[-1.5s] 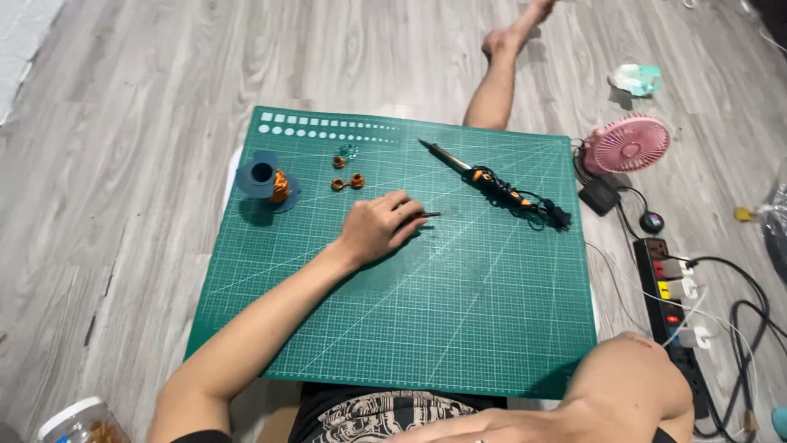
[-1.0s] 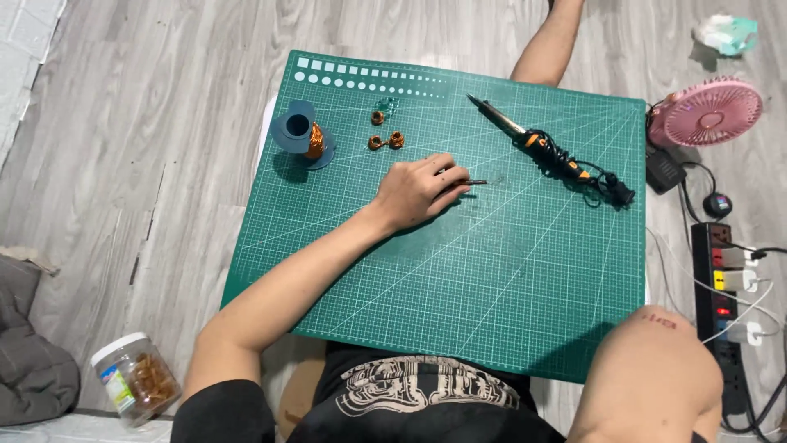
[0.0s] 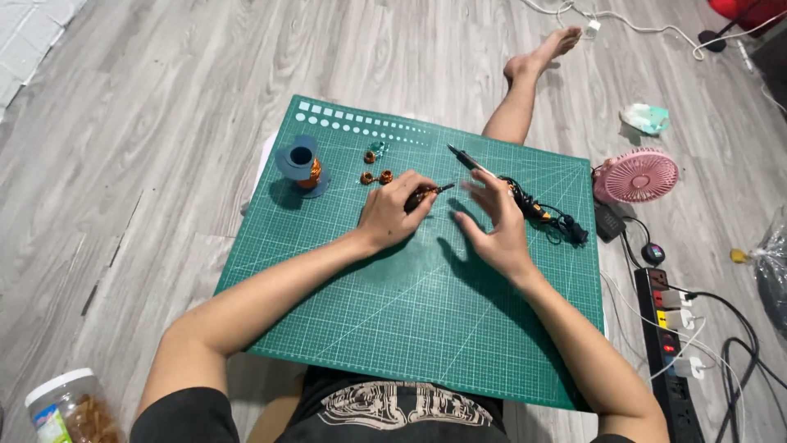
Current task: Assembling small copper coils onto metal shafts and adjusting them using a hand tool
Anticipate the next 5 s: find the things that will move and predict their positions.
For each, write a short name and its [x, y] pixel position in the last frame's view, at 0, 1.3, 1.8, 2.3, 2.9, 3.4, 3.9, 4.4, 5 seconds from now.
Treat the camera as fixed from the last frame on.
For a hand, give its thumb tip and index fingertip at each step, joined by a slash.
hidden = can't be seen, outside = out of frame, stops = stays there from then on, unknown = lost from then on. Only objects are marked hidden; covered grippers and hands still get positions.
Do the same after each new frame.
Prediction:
copper-wound motor armature with metal shaft: [421, 197] [408, 165] [403, 165] [381, 151] [398, 161] [399, 156] stops
left hand: [434, 198]/[434, 191] [416, 159]/[419, 157] [418, 160]/[420, 155] [401, 144]/[404, 142] [414, 151]/[417, 166] [420, 153]/[423, 157] [427, 180]/[416, 159] [418, 174]/[413, 157] [422, 166]/[411, 151]
right hand: [456, 215]/[479, 171] [458, 230]/[450, 247] [460, 235]/[452, 256] [466, 207]/[465, 219] [425, 186]/[423, 170] [427, 173]/[428, 163] [428, 171]/[431, 160] [434, 166]/[435, 143] [428, 176]/[428, 158]

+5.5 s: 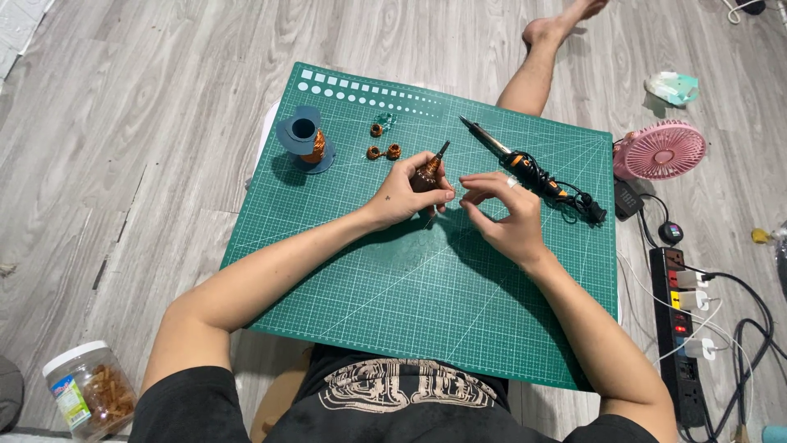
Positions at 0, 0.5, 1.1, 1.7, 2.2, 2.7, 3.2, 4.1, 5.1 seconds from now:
right hand: [463, 197]/[461, 187] [464, 202]/[461, 194] [462, 209]/[461, 200] [456, 207]/[463, 210] [459, 203]/[471, 209] [464, 196]/[474, 182] [454, 206]/[456, 191] [460, 199]/[455, 194] [458, 205]/[460, 188]

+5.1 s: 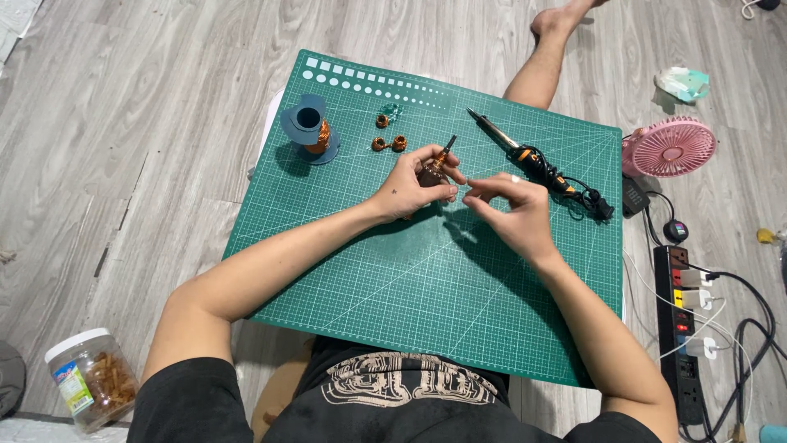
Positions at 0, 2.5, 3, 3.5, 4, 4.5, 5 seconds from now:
copper-wound motor armature with metal shaft: [433, 171] [429, 173] [389, 153] [295, 162] [276, 168] [277, 168] [305, 159]
left hand: [456, 189]/[458, 162] [451, 188]/[449, 168] [416, 168]/[412, 146] [327, 162]/[311, 140] [308, 166]/[291, 148] [309, 166]/[293, 147] [338, 161]/[322, 140]

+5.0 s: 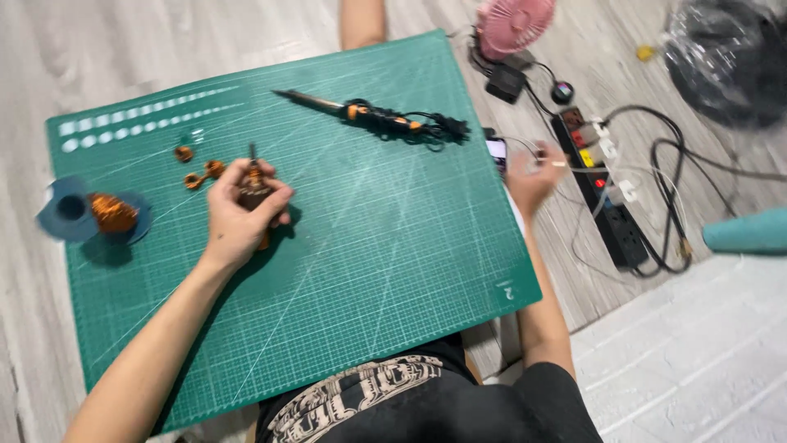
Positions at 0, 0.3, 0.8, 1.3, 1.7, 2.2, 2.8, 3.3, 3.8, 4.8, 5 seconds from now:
copper-wound motor armature with metal shaft: [253, 191] [330, 175] [420, 201] [427, 207] [425, 205] [423, 203] [413, 193] [402, 182] [415, 200] [439, 233] [430, 205]
left hand: [288, 189]/[270, 170] [361, 185]/[351, 165] [441, 206]/[440, 190] [438, 209]/[446, 186] [438, 200]/[446, 190] [436, 197]/[439, 190] [422, 180]/[424, 177] [406, 165]/[406, 166] [428, 186]/[428, 183] [446, 245]/[461, 217] [445, 216]/[449, 197]
right hand: [520, 151]/[540, 138] [666, 145]/[670, 133] [437, 196]/[443, 183] [449, 206]/[448, 204] [450, 208]/[447, 205] [448, 213]/[443, 207] [454, 205]/[446, 195] [451, 214]/[444, 210] [470, 206]/[458, 209] [475, 202]/[473, 206] [478, 206]/[474, 208]

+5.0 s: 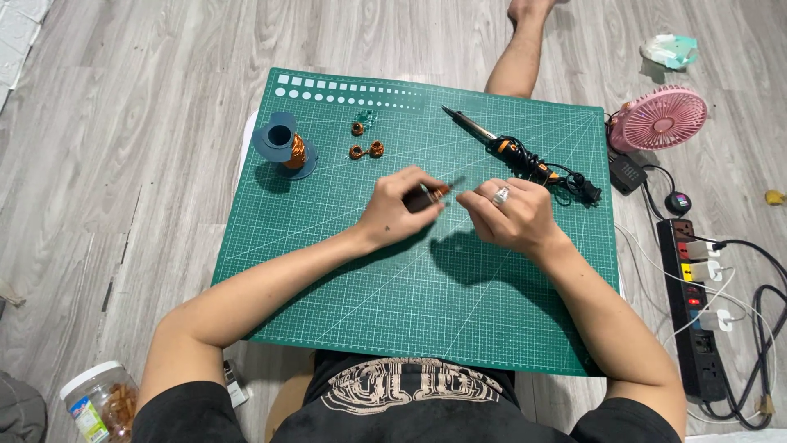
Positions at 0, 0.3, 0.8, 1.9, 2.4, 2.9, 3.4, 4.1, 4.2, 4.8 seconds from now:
copper-wound motor armature with metal shaft: [424, 197] [413, 182] [434, 217] [428, 209] [431, 210] [414, 181] [430, 212] [417, 190] [416, 185] [432, 216]
left hand: [440, 207]/[443, 188] [431, 185]/[433, 169] [444, 233]/[455, 192] [444, 222]/[451, 202] [443, 222]/[456, 193] [432, 186]/[435, 166] [446, 229]/[456, 191] [437, 195]/[441, 172] [434, 191]/[437, 168] [446, 229]/[458, 202]
right hand: [470, 195]/[466, 197] [459, 191]/[458, 196] [467, 177]/[464, 177] [460, 188]/[463, 190] [463, 187]/[473, 198] [462, 187]/[448, 186] [465, 175]/[467, 174] [464, 190]/[467, 195] [461, 189]/[465, 196] [466, 181]/[468, 182]

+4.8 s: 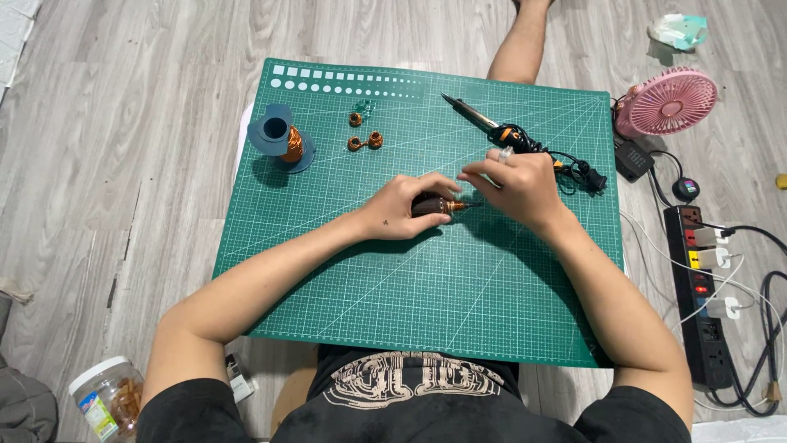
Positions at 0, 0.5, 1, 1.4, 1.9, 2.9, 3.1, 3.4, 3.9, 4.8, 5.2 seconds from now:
copper-wound motor armature with metal shaft: [433, 207] [422, 177] [432, 205] [424, 189] [426, 188] [424, 181] [424, 179] [423, 185] [426, 190] [432, 212] [429, 206]
left hand: [447, 220]/[460, 192] [437, 183]/[446, 162] [448, 221]/[457, 192] [445, 199]/[448, 177] [443, 198]/[449, 176] [438, 188]/[442, 171] [434, 182]/[438, 164] [442, 196]/[439, 171] [443, 208]/[443, 185] [447, 217]/[450, 197] [447, 209]/[442, 195]
right hand: [468, 170]/[470, 171] [458, 187]/[462, 190] [464, 174]/[468, 174] [456, 187]/[462, 194] [463, 181]/[459, 182] [456, 183]/[459, 192] [457, 182]/[458, 188] [454, 191]/[451, 189] [457, 195]/[454, 191] [457, 202]/[462, 199] [457, 201]/[462, 202]

